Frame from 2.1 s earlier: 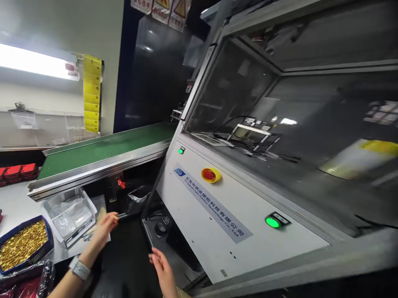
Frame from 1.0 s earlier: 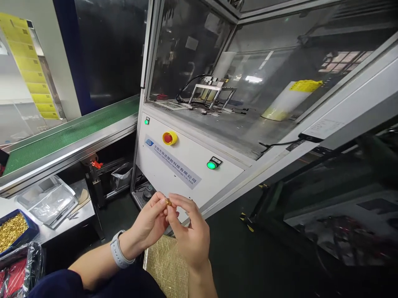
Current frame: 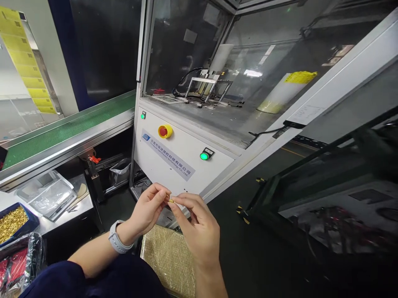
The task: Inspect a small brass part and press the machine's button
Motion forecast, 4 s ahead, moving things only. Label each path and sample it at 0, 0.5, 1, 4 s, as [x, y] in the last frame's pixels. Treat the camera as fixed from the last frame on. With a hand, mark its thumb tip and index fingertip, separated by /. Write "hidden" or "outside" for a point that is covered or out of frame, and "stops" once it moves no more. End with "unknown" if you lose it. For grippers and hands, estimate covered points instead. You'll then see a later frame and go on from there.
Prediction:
small brass part: [171, 199] [185, 211] [188, 219] [155, 145]
left hand: [166, 190]/[167, 194] [183, 206]/[179, 211] [187, 218]/[183, 219] [103, 107]/[94, 91]
right hand: [172, 202]/[171, 200] [187, 215]/[187, 209] [188, 224]/[187, 218] [153, 145]/[153, 147]

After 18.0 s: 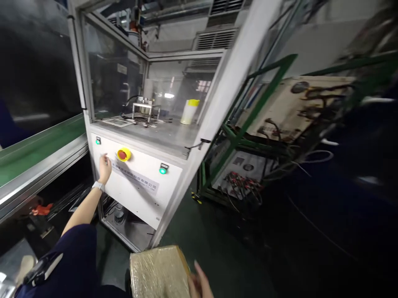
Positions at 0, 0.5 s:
left hand: [110, 160]/[109, 155] [106, 151]/[97, 143]

